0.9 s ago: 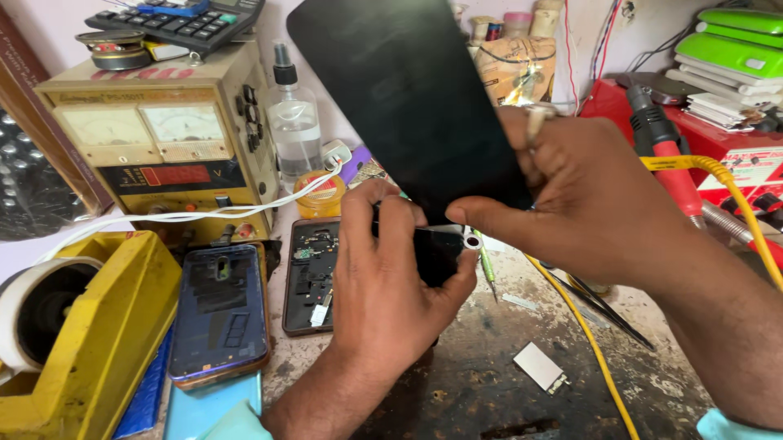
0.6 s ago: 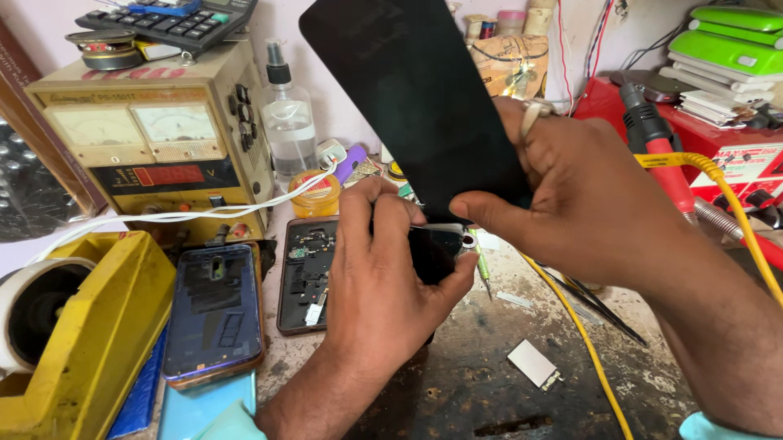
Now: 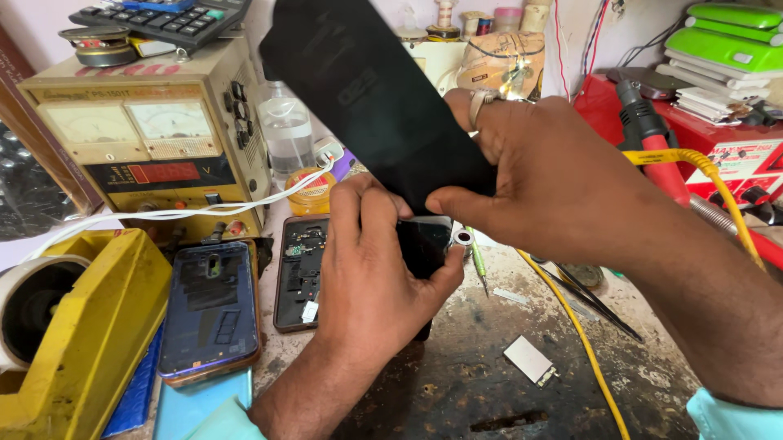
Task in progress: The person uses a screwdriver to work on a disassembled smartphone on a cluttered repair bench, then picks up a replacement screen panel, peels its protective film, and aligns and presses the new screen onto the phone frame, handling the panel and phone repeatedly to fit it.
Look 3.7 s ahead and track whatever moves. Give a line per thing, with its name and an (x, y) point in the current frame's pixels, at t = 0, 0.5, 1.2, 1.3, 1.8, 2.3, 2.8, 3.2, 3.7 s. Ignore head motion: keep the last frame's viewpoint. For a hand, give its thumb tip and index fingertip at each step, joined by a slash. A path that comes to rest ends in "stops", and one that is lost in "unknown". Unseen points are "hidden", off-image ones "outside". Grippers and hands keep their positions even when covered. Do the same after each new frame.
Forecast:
black plastic sheet with a tab: (373, 100) (434, 105) (478, 194) (462, 183) (498, 213) (488, 229) (473, 257) (468, 280) (483, 236)
black smartphone with cracked screen: (406, 271) (404, 269) (401, 264) (401, 264) (399, 267) (399, 270) (396, 270) (374, 263) (384, 266)
left hand: (451, 251)/(395, 204) (458, 253)/(398, 200) (423, 212)/(402, 196) (424, 211)/(401, 197) (464, 234)/(394, 208) (457, 229)/(394, 204) (439, 231)/(386, 213) (391, 207)/(348, 207) (405, 211)/(355, 208)
right hand: (444, 208)/(495, 180) (465, 221)/(471, 180) (458, 252)/(462, 239) (446, 283)/(470, 279) (450, 303)/(438, 257) (445, 313)/(439, 284) (447, 337)/(452, 303) (444, 335)/(440, 296) (473, 317)/(477, 314)

